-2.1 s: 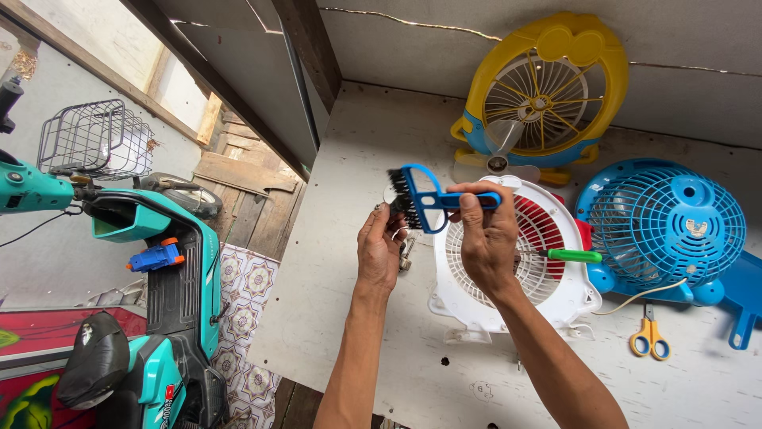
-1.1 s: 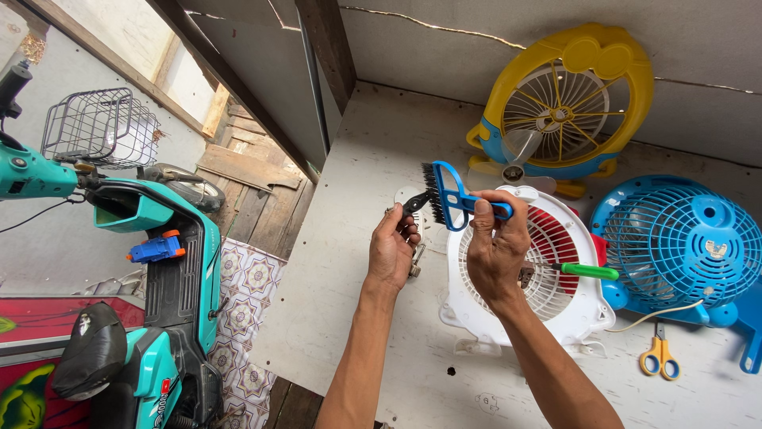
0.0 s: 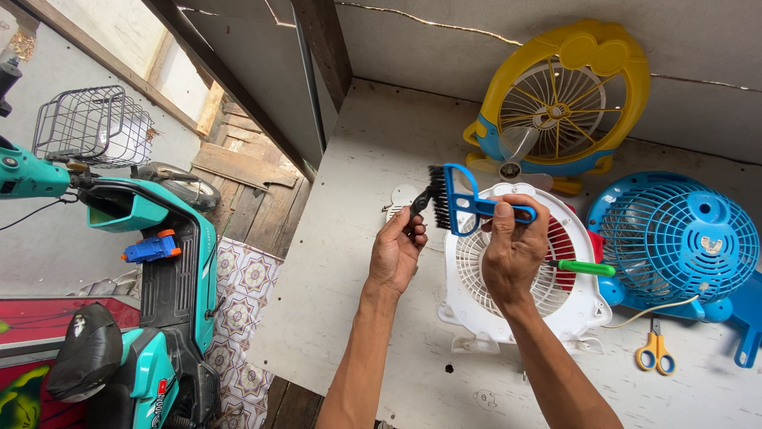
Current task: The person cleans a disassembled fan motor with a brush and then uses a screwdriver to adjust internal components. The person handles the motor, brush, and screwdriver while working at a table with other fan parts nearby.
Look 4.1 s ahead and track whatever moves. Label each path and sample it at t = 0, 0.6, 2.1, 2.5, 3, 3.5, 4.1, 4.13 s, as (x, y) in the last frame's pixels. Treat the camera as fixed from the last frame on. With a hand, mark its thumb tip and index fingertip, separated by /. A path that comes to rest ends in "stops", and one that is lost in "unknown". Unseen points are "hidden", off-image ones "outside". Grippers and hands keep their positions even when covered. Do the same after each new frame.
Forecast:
blue hand brush: (464, 203) (483, 218) (491, 208) (489, 215) (481, 222) (492, 218) (486, 227) (485, 228)
small black motor bracket: (419, 204) (437, 212) (442, 211) (437, 213) (437, 224) (445, 217) (422, 227) (420, 229)
left hand: (405, 206)/(414, 211) (437, 218)/(437, 205) (426, 215)/(435, 220) (422, 216)/(432, 222) (431, 218)/(440, 219) (431, 222)/(442, 220) (412, 235)/(419, 233) (410, 238)/(416, 236)
right hand: (500, 209)/(503, 201) (528, 224)/(532, 216) (525, 221)/(531, 211) (529, 226)/(532, 217) (517, 228)/(518, 220) (528, 224)/(531, 216) (524, 234)/(526, 226) (522, 234)/(524, 226)

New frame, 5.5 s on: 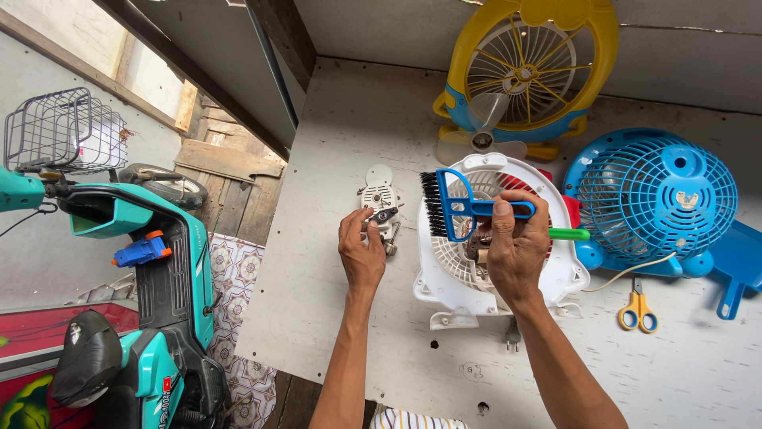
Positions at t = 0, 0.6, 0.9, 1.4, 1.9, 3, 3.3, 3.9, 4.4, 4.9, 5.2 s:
blue hand brush: (458, 206) (546, 227) (536, 237) (533, 240) (542, 238) (537, 240) (539, 236) (529, 247) (539, 231) (543, 233) (547, 230)
fan motor stator with coil: (479, 248) (526, 250) (520, 251) (521, 246) (525, 246) (514, 244) (515, 241) stops
left hand: (373, 222)/(371, 210) (481, 244)/(490, 217) (478, 241)/(487, 224) (484, 225)/(495, 220) (484, 223)/(496, 211) (478, 222)/(493, 214) (483, 220)/(496, 212) (479, 219)/(493, 210) (473, 218)/(491, 207) (469, 216)/(492, 209) (464, 213)/(487, 210)
right hand: (498, 206)/(502, 198) (569, 233)/(593, 221) (553, 245)/(567, 237) (566, 243)/(576, 238) (574, 228)/(584, 222) (569, 226)/(574, 219) (575, 225)/(579, 219) (555, 239)/(563, 236) (572, 226)/(577, 221) (584, 218)/(587, 215) (597, 215)/(596, 212)

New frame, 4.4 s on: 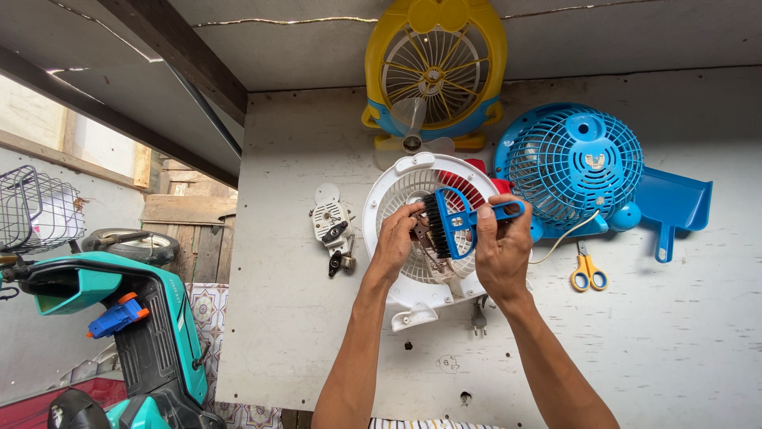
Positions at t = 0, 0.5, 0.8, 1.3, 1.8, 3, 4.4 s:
blue hand brush: (458, 220) (465, 222) (470, 218) (462, 226) (460, 223) (464, 221) (445, 213)
left hand: (410, 220)/(427, 206) (405, 219)/(427, 208) (402, 217)/(423, 209) (398, 221)/(410, 206) (425, 213)/(421, 203) (426, 236)/(410, 207) (431, 237)/(400, 197)
right hand: (484, 211)/(490, 205) (495, 201)/(500, 197) (508, 195)/(509, 192) (495, 197)/(494, 194) (490, 194)/(489, 191) (487, 193)/(487, 190) (465, 172)/(459, 173)

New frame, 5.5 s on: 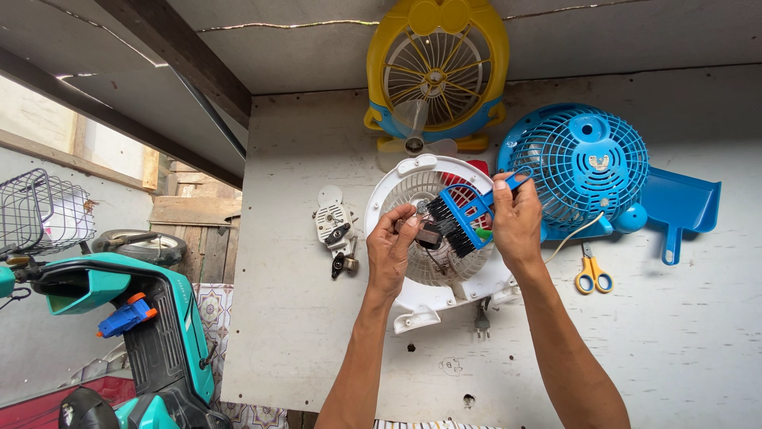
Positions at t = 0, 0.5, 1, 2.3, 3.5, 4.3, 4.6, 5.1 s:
blue hand brush: (467, 214) (478, 204) (465, 211) (461, 208) (473, 213) (461, 219) (464, 218) (477, 207)
left hand: (414, 221)/(413, 207) (409, 210)/(419, 225) (403, 205)/(424, 221) (409, 201)/(418, 226) (412, 202)/(433, 216) (411, 219)/(427, 198) (419, 217)/(431, 200) (425, 218)/(434, 205)
right hand: (499, 180)/(494, 181) (514, 185)/(509, 182) (507, 192)/(503, 189) (480, 190)/(487, 176) (495, 195)/(501, 191) (497, 200)/(497, 199) (500, 197)/(502, 195) (511, 186)/(516, 181)

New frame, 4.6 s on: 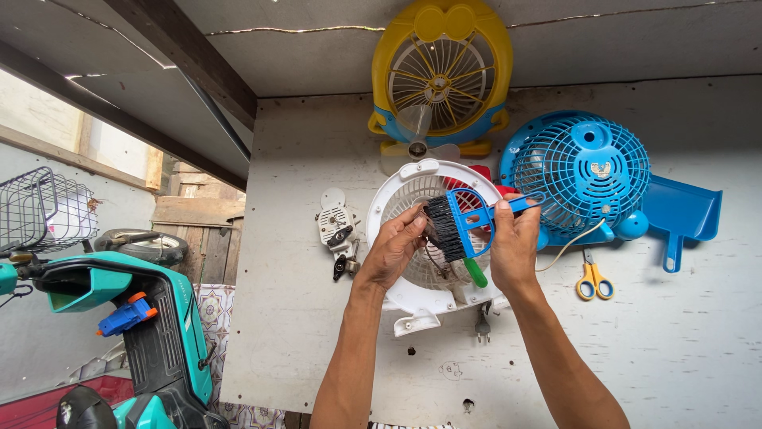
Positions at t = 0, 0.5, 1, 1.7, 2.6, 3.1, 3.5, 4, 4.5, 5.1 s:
blue hand brush: (467, 222) (480, 211) (467, 215) (465, 215) (460, 213) (452, 206) (443, 219) (450, 205) (473, 195) (449, 209)
left hand: (423, 220)/(434, 204) (428, 220)/(437, 208) (425, 213)/(435, 208) (418, 204)/(425, 191) (447, 248)/(421, 193) (450, 253)/(433, 198) (452, 253)/(438, 202) (451, 254)/(427, 198) (445, 256)/(426, 193) (442, 245)/(431, 203)
right hand: (503, 202)/(504, 200) (514, 190)/(519, 186) (498, 190)/(502, 187) (490, 194)/(493, 188) (476, 199)/(479, 190) (461, 201)/(464, 193) (449, 208)/(451, 201) (455, 199)/(461, 190) (505, 180)/(509, 172) (472, 187)/(472, 182)

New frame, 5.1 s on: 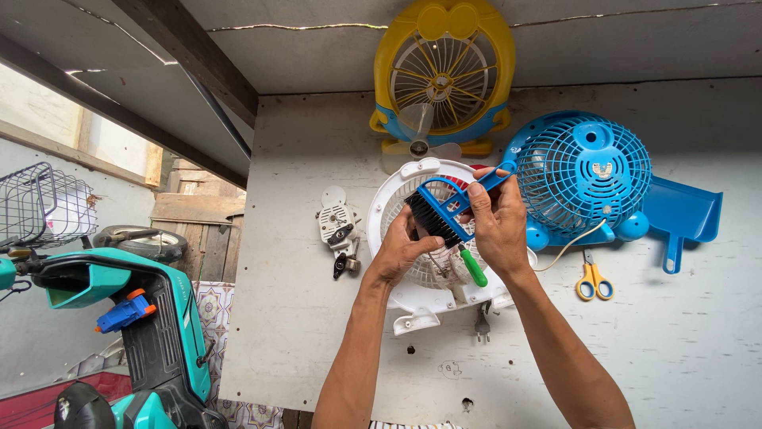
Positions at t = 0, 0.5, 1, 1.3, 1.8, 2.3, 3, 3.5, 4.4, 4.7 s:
blue hand brush: (450, 207) (469, 201) (459, 208) (462, 207) (473, 208) (489, 206) (472, 210) (484, 200) (537, 207) (542, 202)
fan motor stator with coil: (424, 229) (419, 226) (422, 233) (424, 231) (428, 229) (430, 226) (433, 233) (431, 231) (449, 230) (466, 224)
left hand: (443, 243)/(431, 201) (423, 222)/(429, 194) (416, 213)/(434, 199) (416, 214)/(430, 194) (418, 215)/(434, 196) (421, 215)/(427, 199) (424, 221)/(434, 205) (420, 224)/(430, 207) (437, 219)/(448, 205) (456, 213)/(468, 199)
right hand: (474, 185)/(473, 180) (493, 179)/(494, 174) (491, 185)/(489, 179) (496, 183)/(494, 178) (507, 184)/(509, 175) (514, 187)/(526, 179) (496, 183)/(501, 177) (513, 175)/(524, 159) (563, 192)/(608, 171) (565, 188)/(624, 168)

